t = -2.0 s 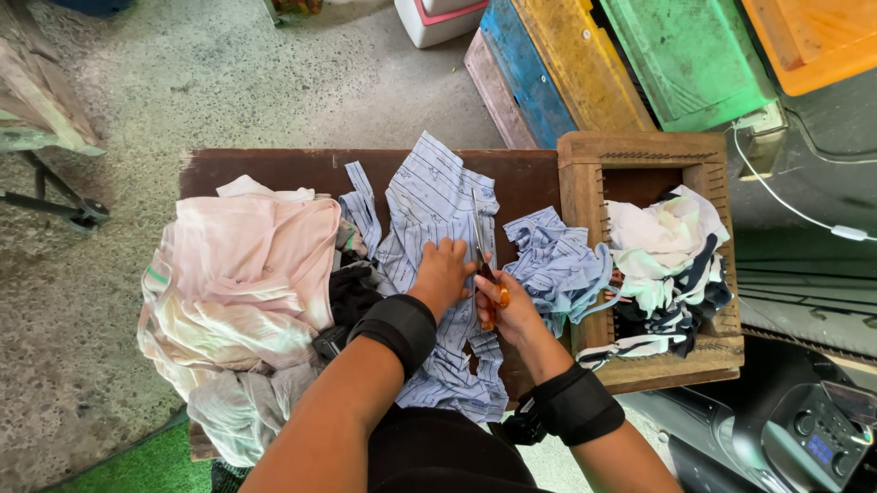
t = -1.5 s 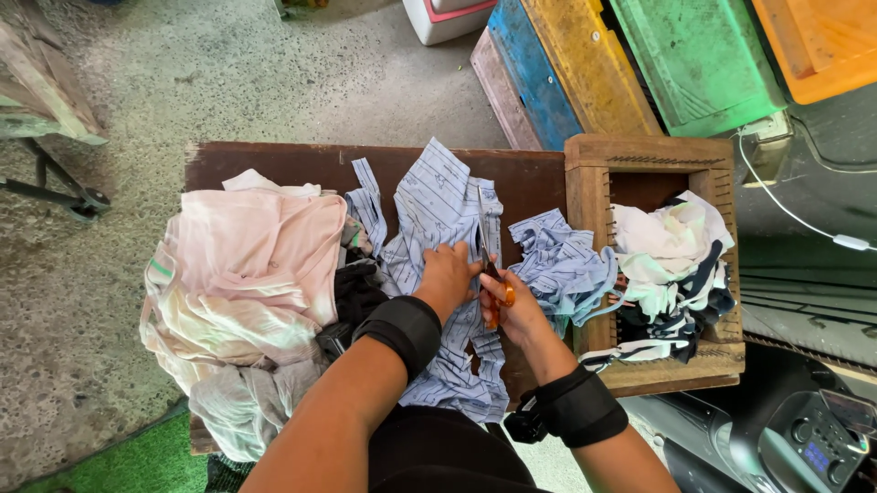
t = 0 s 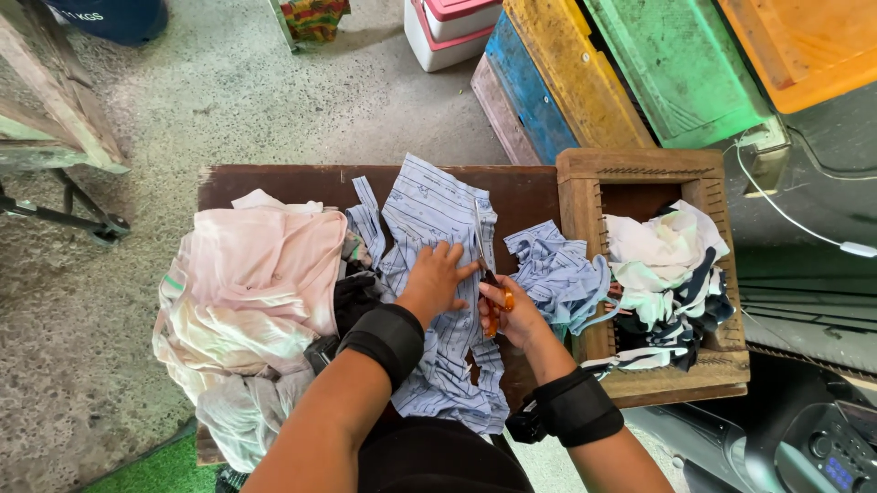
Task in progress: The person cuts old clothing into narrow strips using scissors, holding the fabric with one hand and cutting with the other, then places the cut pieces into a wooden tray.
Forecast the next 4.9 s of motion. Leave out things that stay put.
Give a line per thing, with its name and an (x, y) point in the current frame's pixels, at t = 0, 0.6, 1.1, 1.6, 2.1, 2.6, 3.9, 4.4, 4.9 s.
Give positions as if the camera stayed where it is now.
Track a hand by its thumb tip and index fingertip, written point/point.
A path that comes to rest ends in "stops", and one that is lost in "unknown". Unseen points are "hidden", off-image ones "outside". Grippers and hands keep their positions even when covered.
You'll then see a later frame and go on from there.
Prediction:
orange-handled scissors: (486, 273) (480, 271) (479, 264) (478, 261) (477, 251) (477, 233) (555, 290) (575, 308) (696, 309)
blue striped shirt panel: (436, 274) (435, 271) (431, 267) (431, 266) (430, 266) (433, 264) (443, 279) (443, 279) (459, 287)
blue striped fabric strip: hidden hidden hidden hidden hidden (489, 284) (497, 323) (527, 331) (669, 268)
left hand: (461, 309)/(474, 262) (464, 301)/(470, 267) (462, 305)/(470, 267) (462, 307)/(462, 274) (463, 308)/(462, 273) (464, 311)/(462, 278) (490, 307)/(496, 289) (558, 307)/(553, 295) (487, 293)/(493, 285)
right hand: (483, 283)/(483, 285) (475, 282)/(476, 281) (473, 275)/(474, 274) (470, 271)/(470, 276) (470, 260)/(472, 270) (472, 238)/(474, 251) (541, 308)/(543, 296) (554, 329)/(572, 301) (677, 294)/(724, 276)

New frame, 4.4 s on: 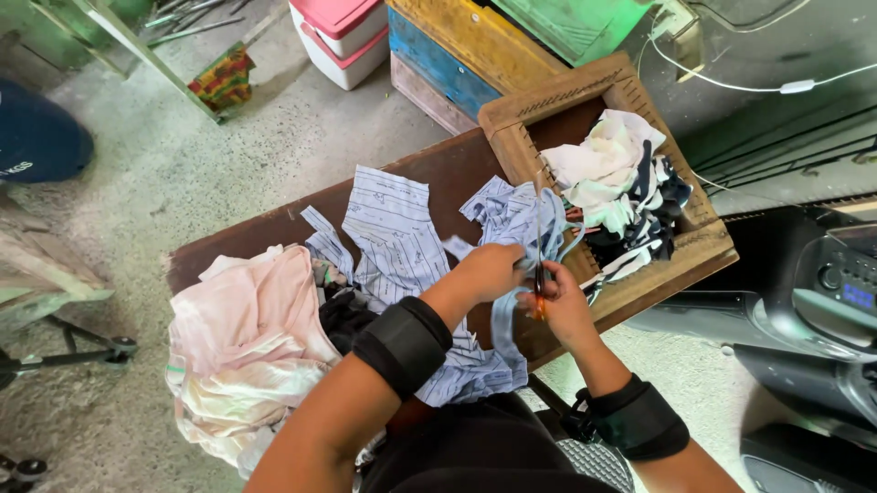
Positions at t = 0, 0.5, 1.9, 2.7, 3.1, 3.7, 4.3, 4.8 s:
orange-handled scissors: (540, 271) (634, 238) (515, 343) (522, 352) (508, 333) (515, 370) (516, 405) (508, 393)
blue striped shirt panel: (410, 274) (427, 278) (422, 271) (419, 287) (406, 269) (405, 262) stops
blue striped fabric strip: (502, 304) (602, 208) hidden hidden hidden hidden hidden hidden
left hand: (522, 273)/(516, 264) (457, 279)/(462, 270) (469, 263)/(469, 256) (397, 267)/(398, 245) (443, 325)/(430, 264) (439, 337)/(442, 283) (452, 392)/(459, 377) (448, 342)/(439, 298)
right hand: (524, 295)/(537, 265) (613, 228)/(649, 201) (529, 364)/(518, 336) (533, 378)/(525, 353) (526, 356)/(515, 338) (523, 398)/(517, 369) (521, 433)/(518, 404) (514, 415)/(510, 392)

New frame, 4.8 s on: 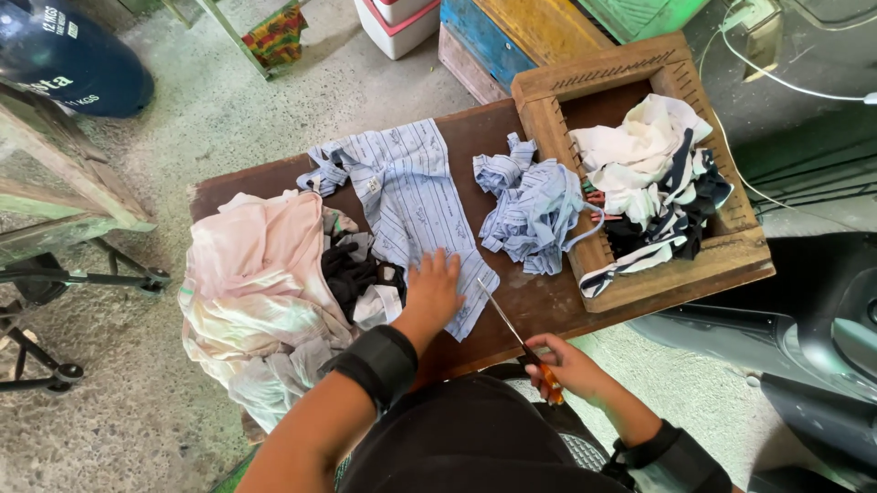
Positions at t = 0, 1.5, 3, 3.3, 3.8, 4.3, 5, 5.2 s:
orange-handled scissors: (525, 346) (491, 335) (497, 339) (494, 339) (494, 337) (495, 332) (486, 317) (487, 316)
blue striped shirt panel: (423, 216) (412, 207) (417, 209) (415, 208) stops
left hand: (463, 298)/(454, 254) (451, 293)/(452, 281) (457, 295)/(487, 253) (461, 293)/(489, 257) stops
right hand: (530, 367)/(527, 346) (498, 355)/(492, 340) (497, 361)/(497, 337) (495, 361)/(495, 336) (492, 356)/(492, 343) (491, 353)/(493, 340) (481, 333)/(482, 325) (483, 333)/(484, 325)

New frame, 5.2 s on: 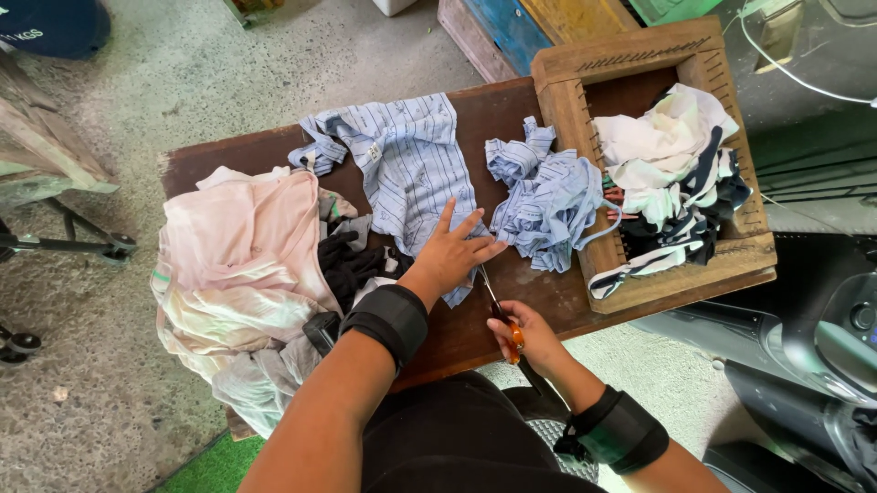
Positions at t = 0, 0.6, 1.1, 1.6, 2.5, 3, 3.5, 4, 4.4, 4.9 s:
orange-handled scissors: (495, 304) (490, 289) (490, 292) (493, 306) (527, 323) (518, 310) (508, 300) (494, 295) (493, 289) (490, 283)
left hand: (469, 281)/(507, 244) (474, 268)/(508, 246) (462, 282)/(473, 259) (459, 310)/(469, 278) (474, 307)/(479, 256) (475, 312)/(478, 264) (475, 314)/(479, 268) (475, 321)/(476, 277) (476, 327)/(480, 278) (475, 329)/(482, 276)
right hand: (491, 322)/(490, 313) (484, 304)/(484, 295) (486, 309)/(488, 299) (487, 326)/(489, 313) (527, 347)/(528, 339) (522, 329)/(524, 331) (514, 319)/(512, 320) (493, 314)/(492, 308) (490, 306)/(491, 305) (486, 299)/(486, 296)

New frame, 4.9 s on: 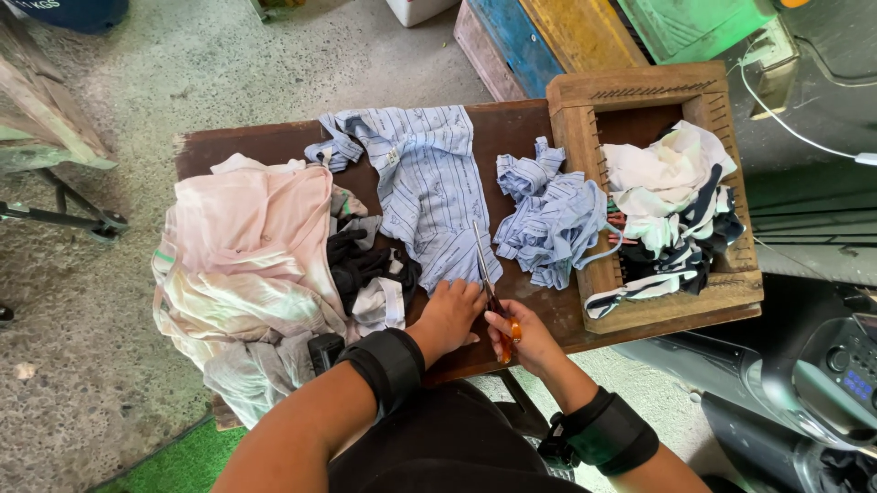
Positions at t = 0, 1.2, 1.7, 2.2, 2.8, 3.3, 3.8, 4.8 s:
orange-handled scissors: (492, 299) (491, 288) (491, 286) (492, 282) (491, 278) stops
left hand: (472, 342)/(484, 291) (475, 315)/(474, 278) (475, 320)/(475, 282) (472, 326)/(484, 274) (475, 326)/(483, 280) (469, 330)/(481, 284) (469, 332)/(474, 294) (479, 296)/(474, 258)
right hand: (488, 314)/(487, 311) (488, 304)/(487, 302) (488, 302)/(487, 300) (488, 296)/(488, 297) (487, 293)/(491, 294) stops

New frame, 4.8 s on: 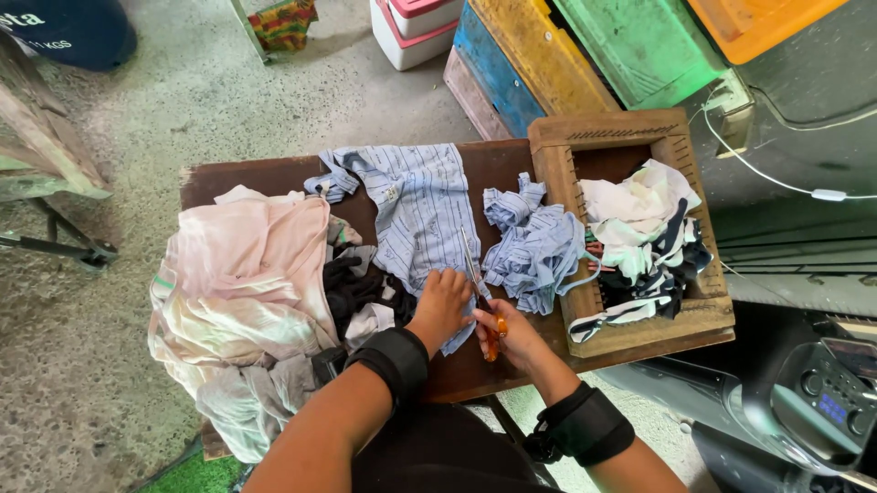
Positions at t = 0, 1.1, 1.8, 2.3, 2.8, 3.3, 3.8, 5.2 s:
blue striped shirt panel: (426, 230) (427, 239) (430, 238) (428, 237) (429, 238) (427, 239) (426, 237) (425, 252)
left hand: (468, 319)/(463, 283) (467, 350)/(470, 318) (466, 352)/(467, 323) (466, 352)/(468, 323) (465, 353)/(464, 327) (465, 354)/(466, 329) (466, 357)/(464, 327) (465, 350)/(465, 323)
right hand: (476, 311)/(479, 311) (480, 328)/(479, 328) (478, 320)/(479, 320) (478, 312)/(478, 312) (476, 306)/(478, 308) (476, 303)/(476, 304) (477, 300)/(476, 303) (476, 320)/(475, 320)

